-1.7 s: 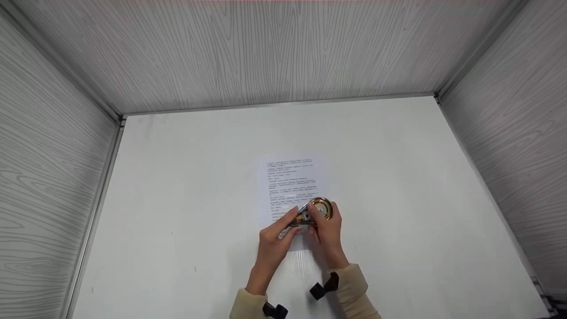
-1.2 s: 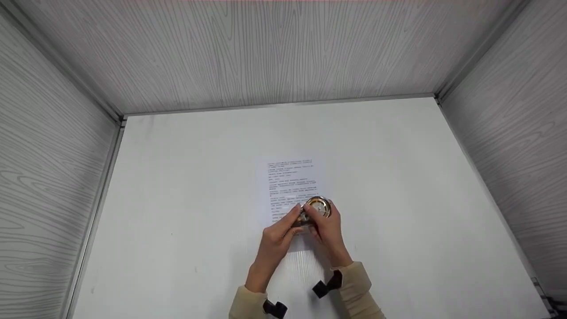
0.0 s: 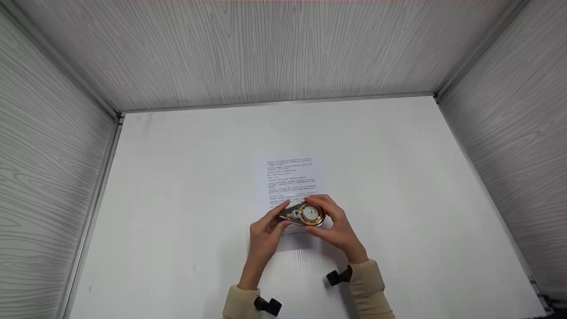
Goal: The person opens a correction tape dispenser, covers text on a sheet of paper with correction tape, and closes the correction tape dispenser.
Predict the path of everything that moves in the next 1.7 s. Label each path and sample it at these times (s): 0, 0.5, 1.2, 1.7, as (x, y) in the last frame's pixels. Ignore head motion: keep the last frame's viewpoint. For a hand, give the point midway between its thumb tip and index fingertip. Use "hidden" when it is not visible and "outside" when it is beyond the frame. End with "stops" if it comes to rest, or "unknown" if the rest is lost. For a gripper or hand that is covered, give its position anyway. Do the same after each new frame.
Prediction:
correction tape dispenser: (304, 214) (333, 181) (342, 167) (342, 166)
small dark dispenser cap: (283, 214) (316, 170) (332, 155) (336, 153)
left hand: (285, 208) (275, 209) (272, 216) (270, 218)
right hand: (301, 208) (328, 176) (338, 161) (336, 164)

